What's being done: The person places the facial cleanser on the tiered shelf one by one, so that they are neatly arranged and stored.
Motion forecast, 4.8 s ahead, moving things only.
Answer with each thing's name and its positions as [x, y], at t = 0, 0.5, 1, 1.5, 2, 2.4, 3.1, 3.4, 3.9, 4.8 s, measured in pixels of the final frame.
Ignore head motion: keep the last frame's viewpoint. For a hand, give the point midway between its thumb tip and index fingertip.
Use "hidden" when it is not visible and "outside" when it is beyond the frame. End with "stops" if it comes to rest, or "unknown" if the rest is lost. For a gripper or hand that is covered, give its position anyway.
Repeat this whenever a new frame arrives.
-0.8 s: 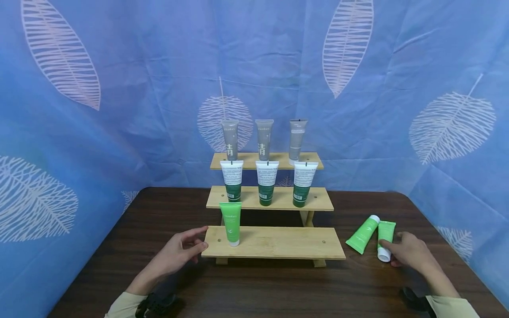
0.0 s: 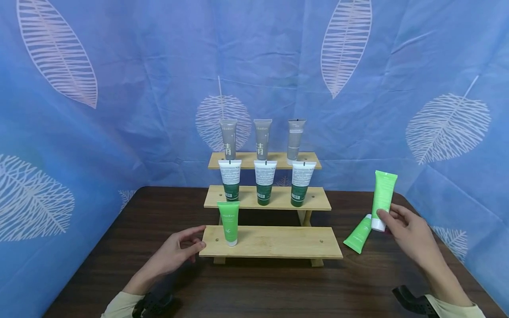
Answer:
light green cleanser tube with white cap: [383, 201] [364, 193] [332, 193] [298, 202] [275, 216] [267, 222] stops
right hand: [389, 208] [367, 203] [334, 202] [300, 211] [278, 224] [272, 230] [271, 232] [273, 230] [308, 210] [369, 206]

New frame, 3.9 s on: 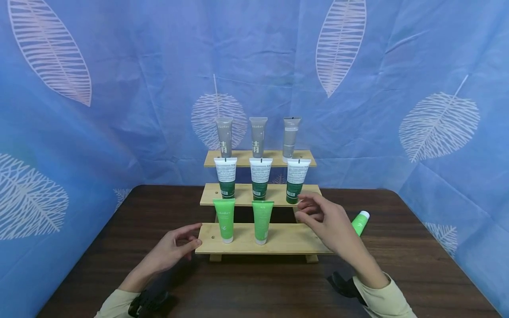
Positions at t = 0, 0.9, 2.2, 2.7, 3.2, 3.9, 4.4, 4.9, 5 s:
light green cleanser tube with white cap: [358, 226] [358, 226] [356, 226] [355, 226] [368, 207] [356, 188] [336, 194] [308, 212] [303, 217]
right hand: [303, 206] [363, 203] [370, 227] [368, 229] [379, 213] [364, 197] [337, 206] [310, 221] [306, 225]

